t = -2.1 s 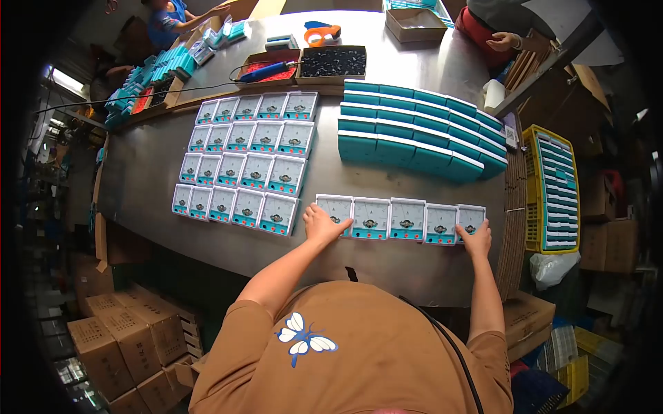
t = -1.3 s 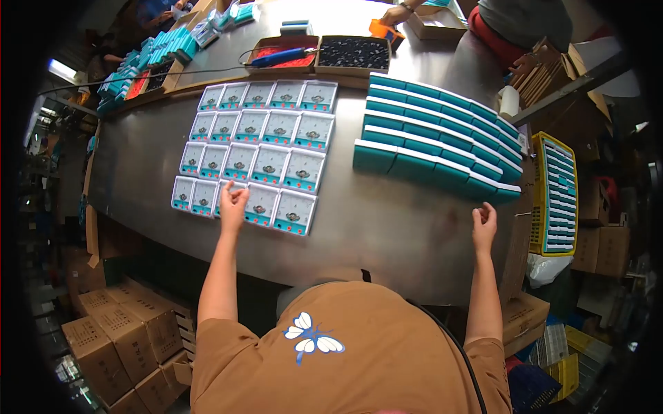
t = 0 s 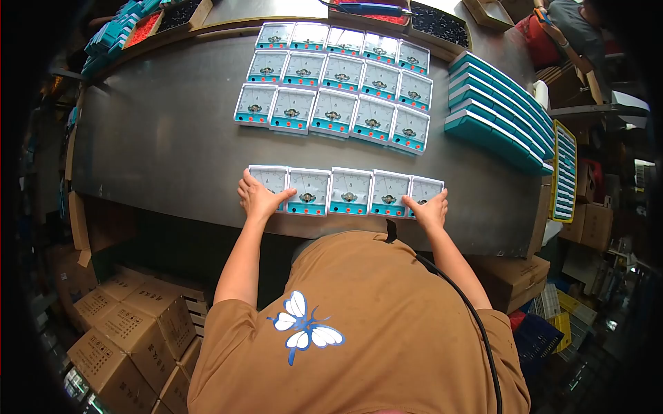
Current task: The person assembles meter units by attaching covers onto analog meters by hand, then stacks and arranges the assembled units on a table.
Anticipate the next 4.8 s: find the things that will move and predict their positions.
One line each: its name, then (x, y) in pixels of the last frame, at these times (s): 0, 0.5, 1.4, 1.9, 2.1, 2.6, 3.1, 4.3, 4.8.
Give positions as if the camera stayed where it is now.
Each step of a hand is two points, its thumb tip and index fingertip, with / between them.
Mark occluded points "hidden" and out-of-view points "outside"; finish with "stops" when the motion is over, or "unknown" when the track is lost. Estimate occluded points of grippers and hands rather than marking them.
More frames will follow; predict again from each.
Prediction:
row of five teal analog meters: (349, 193) (352, 192) (486, 191) (508, 160) (507, 161) (500, 157) stops
row of five teal analog meters: (334, 113) (334, 113) (334, 113) (334, 113) (334, 113) (334, 113) (337, 119) (342, 176) (341, 174)
left hand: (292, 192)/(247, 170) (292, 189)/(249, 168) (455, 189)/(430, 157) (482, 139)/(444, 115) (488, 138)/(460, 114) (327, 146)/(302, 136) (280, 119)/(248, 103) (278, 170)/(234, 147) (283, 173)/(242, 149)
right hand: (404, 199)/(448, 191) (406, 203)/(446, 191) (513, 204)/(531, 200) (547, 171)/(545, 175) (546, 170)/(543, 173) (518, 174)/(517, 169) (392, 129)/(436, 129) (410, 185)/(440, 190) (398, 190)/(442, 188)

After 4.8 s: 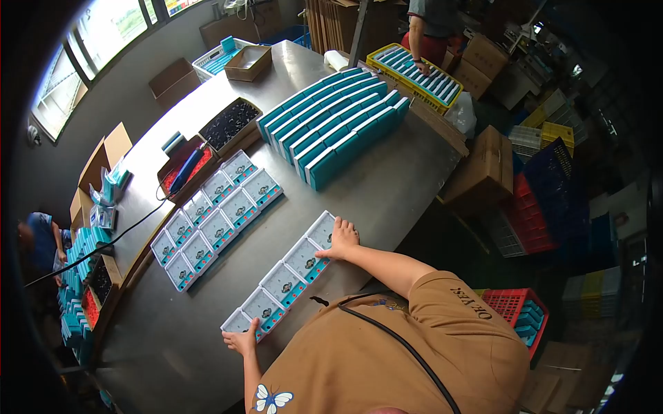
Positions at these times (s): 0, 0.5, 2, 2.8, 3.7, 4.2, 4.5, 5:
row of five teal analog meters: (284, 285) (310, 262) (367, 147) stops
row of five teal analog meters: (218, 230) (218, 230) (218, 233) (270, 282) (274, 284) (276, 282) (281, 279) (382, 188)
left hand: (255, 320)/(221, 331) (282, 300)/(245, 313) (198, 276)/(181, 286) (248, 324)/(220, 335) (245, 317)/(218, 334) (251, 315)/(222, 329) (253, 314)/(226, 328) (351, 233)/(313, 236)
right hand: (319, 255)/(341, 217) (347, 228)/(367, 192) (272, 182)/(270, 155) (312, 248)/(323, 212) (310, 249)/(326, 211) (314, 248)/(328, 209) (320, 246)/(336, 209) (410, 169)/(422, 147)

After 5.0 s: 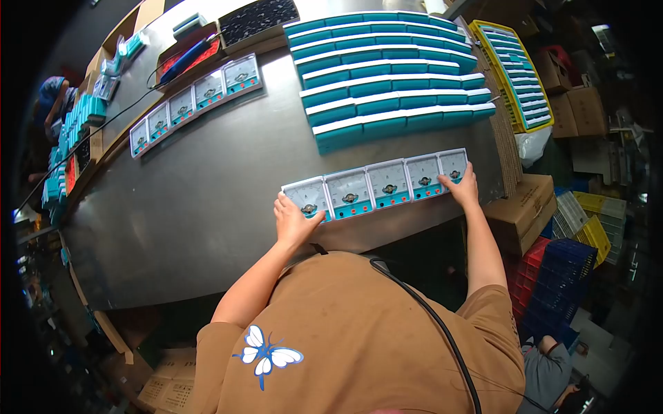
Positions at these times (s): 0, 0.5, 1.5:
row of five teal analog meters: (388, 184) (424, 132) (350, 115)
left hand: (322, 214)/(279, 194) (332, 151)/(307, 152) (146, 134)/(133, 142)
right hand: (439, 178)/(470, 161) (483, 110)/(491, 120) (219, 84)/(247, 53)

